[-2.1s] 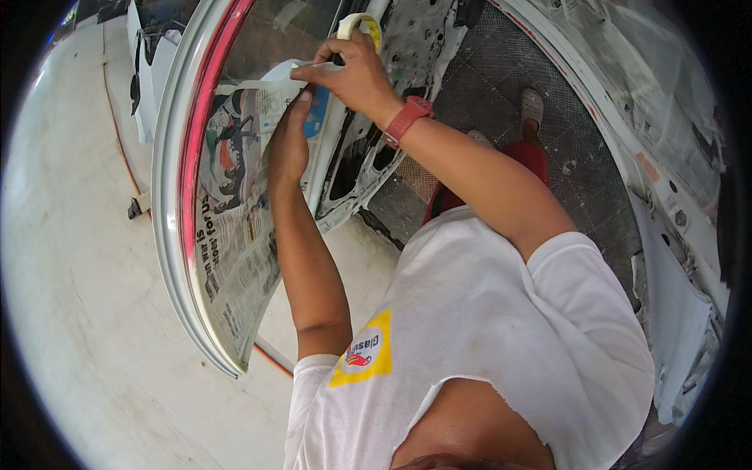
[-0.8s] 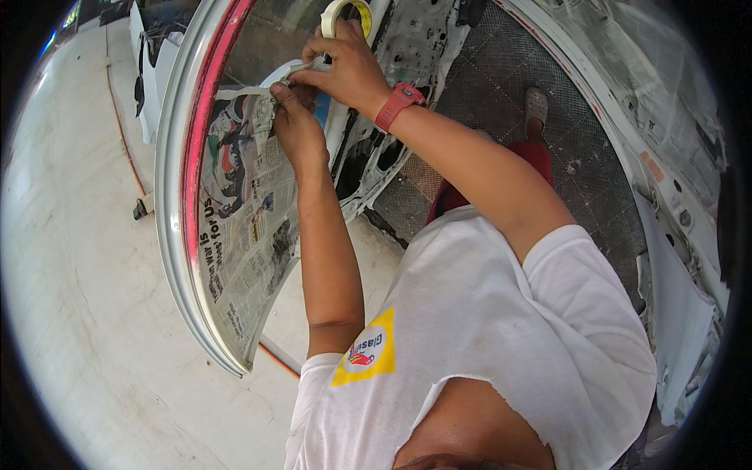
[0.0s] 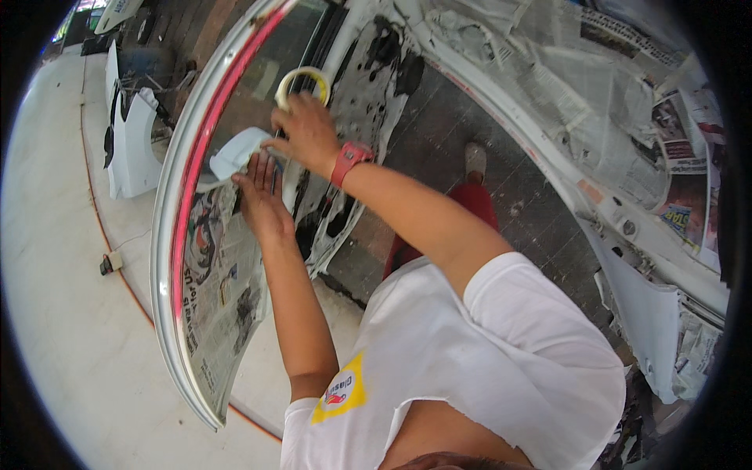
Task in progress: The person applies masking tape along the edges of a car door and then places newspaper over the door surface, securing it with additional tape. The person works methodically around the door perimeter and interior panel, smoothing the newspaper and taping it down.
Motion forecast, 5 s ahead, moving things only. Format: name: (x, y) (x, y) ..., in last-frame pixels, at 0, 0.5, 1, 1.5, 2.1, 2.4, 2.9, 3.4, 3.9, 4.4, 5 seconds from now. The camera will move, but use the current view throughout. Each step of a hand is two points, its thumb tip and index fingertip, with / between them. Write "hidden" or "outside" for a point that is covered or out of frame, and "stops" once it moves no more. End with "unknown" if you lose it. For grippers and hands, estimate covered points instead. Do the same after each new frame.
roll of masking tape: (303, 89) (433, 123) (442, 142) (449, 159) hidden hidden hidden hidden (630, 302) (632, 198) (581, 286)
black-and-white newspaper sheet with dense text: hidden hidden hidden hidden hidden hidden hidden hidden (676, 297) (529, 365) (583, 314)
left hand: (230, 174)/(255, 154) (285, 166)/(289, 150) (476, 217)/(498, 193) (465, 250)/(492, 232) unknown
right hand: (267, 145)/(282, 128) (411, 136)/(404, 118) (418, 196)/(412, 189) (433, 207)/(429, 197) unknown

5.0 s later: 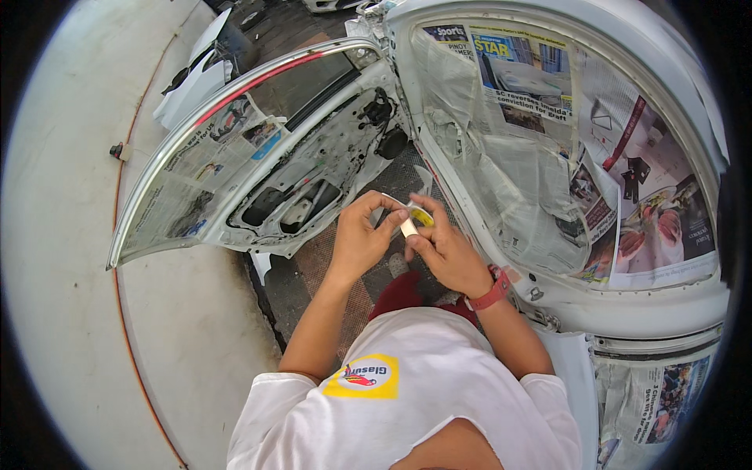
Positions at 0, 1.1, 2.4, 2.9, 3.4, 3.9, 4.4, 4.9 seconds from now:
roll of masking tape: (415, 223) (410, 213) (445, 217) (450, 231) (465, 207) (485, 217) (465, 197) (484, 189)
black-and-white newspaper sheet with dense text: (397, 211) (382, 255) (354, 229) (416, 247) (420, 223) (414, 211) (406, 220) (404, 218)
left hand: (404, 215)/(399, 208) (380, 221)/(376, 217) (271, 183)/(274, 179) (401, 244)/(397, 234) (411, 208)/(419, 188) (371, 204)/(382, 196) (358, 206)/(370, 198) (350, 207)/(354, 196)
right hand: (411, 236)/(414, 198) (389, 223)/(398, 218) (415, 226)/(418, 232) (427, 248)/(432, 246) (441, 215)/(446, 213) (479, 220)/(479, 187) (460, 198)/(455, 189) (469, 195)/(474, 191)

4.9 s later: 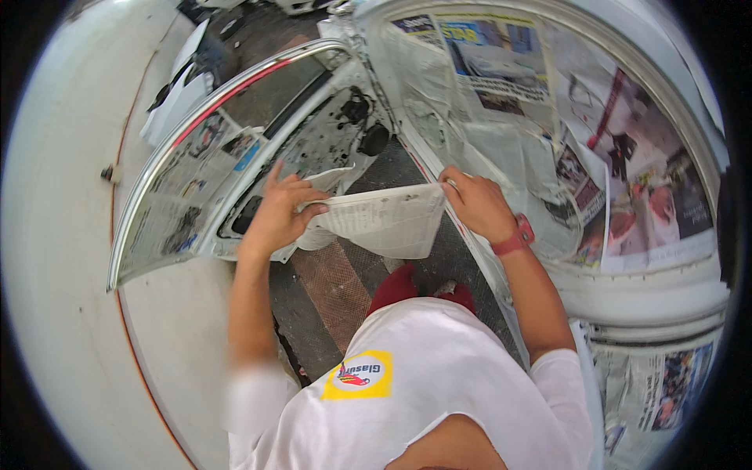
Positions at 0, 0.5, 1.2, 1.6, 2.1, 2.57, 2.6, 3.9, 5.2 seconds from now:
roll of masking tape: (459, 180) (479, 178) (378, 145) (355, 93) (345, 65) (326, 77) (323, 79) (289, 51) (293, 43)
black-and-white newspaper sheet with dense text: (376, 219) (379, 212) (358, 205) (313, 181) (277, 131) (282, 124) (282, 126) (262, 125) (274, 117)
left hand: (324, 212)/(326, 201) (337, 230)/(342, 213) (343, 213)/(342, 192) (292, 204)/(289, 203) (231, 168)/(231, 157) (248, 141)/(252, 129) (250, 139)/(254, 127) (199, 113)/(190, 113) (227, 96)/(215, 91)
right hand: (444, 188)/(449, 183) (461, 186)/(468, 160) (365, 181)/(366, 175) (339, 124)/(339, 120) (325, 91)/(327, 86) (311, 104)/(303, 89) (308, 106)/(300, 92) (259, 73)/(269, 65) (256, 71)/(265, 64)

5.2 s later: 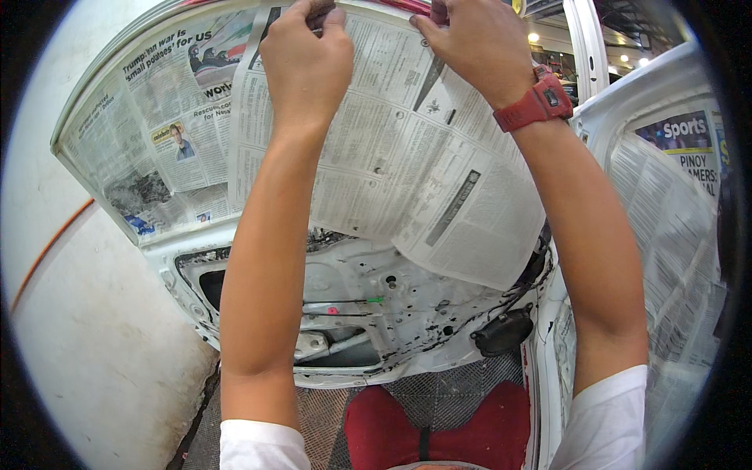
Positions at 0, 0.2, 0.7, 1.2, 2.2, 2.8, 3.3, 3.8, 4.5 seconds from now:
roll of masking tape: (515, 7) (516, 13) (529, 37) (555, 46) (556, 54) (559, 64) (561, 73) (583, 100) (587, 103)
black-and-white newspaper sheet with dense text: (394, 147) (390, 147) (400, 154) (395, 147) (397, 153) (404, 160) stops
left hand: (336, 10)/(325, 2) (334, 6)/outside outside outside outside (412, 10)/outside (443, 23)/(429, 7) (439, 22)/(430, 7) (438, 17)/(428, 7)
right hand: (421, 19)/(443, 23) (429, 22)/(448, 28) (466, 54)/(478, 50) (472, 50)/(491, 56) (469, 44)/(487, 50) (469, 40)/(486, 47) (481, 49)/(494, 51) (525, 98)/(537, 85) (520, 90)/(534, 89)

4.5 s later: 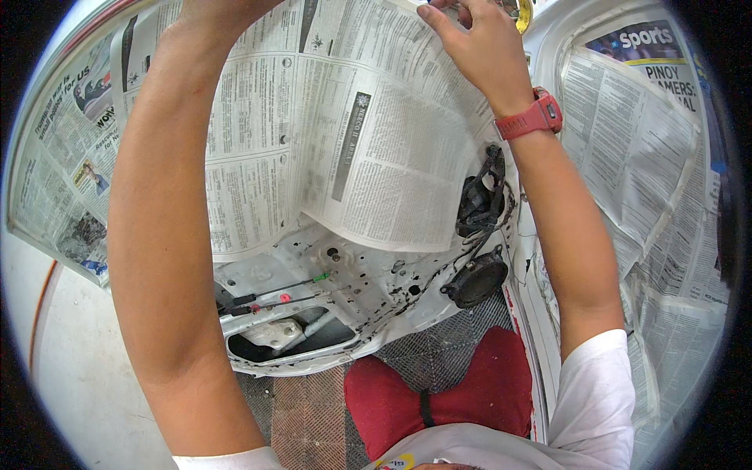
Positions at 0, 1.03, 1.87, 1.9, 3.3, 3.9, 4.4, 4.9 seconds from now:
black-and-white newspaper sheet with dense text: (305, 123) (318, 120) (320, 115) (321, 115) (312, 113) (318, 110) (318, 112) (324, 112)
right hand: (426, 13)/(445, 10) outside/(440, 7) stops

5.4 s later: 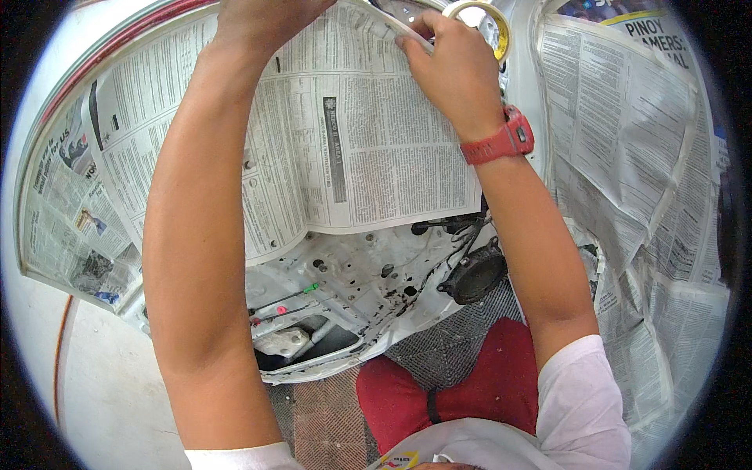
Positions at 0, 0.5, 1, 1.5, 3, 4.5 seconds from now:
roll of masking tape: (477, 32) (496, 48) (487, 34) hidden (456, 70) (457, 63)
right hand: (400, 34)/(415, 31) (431, 31)/(440, 35) (427, 24)/(438, 28) (415, 44)/(425, 47) (397, 59)/(403, 64) (395, 46)/(406, 55)

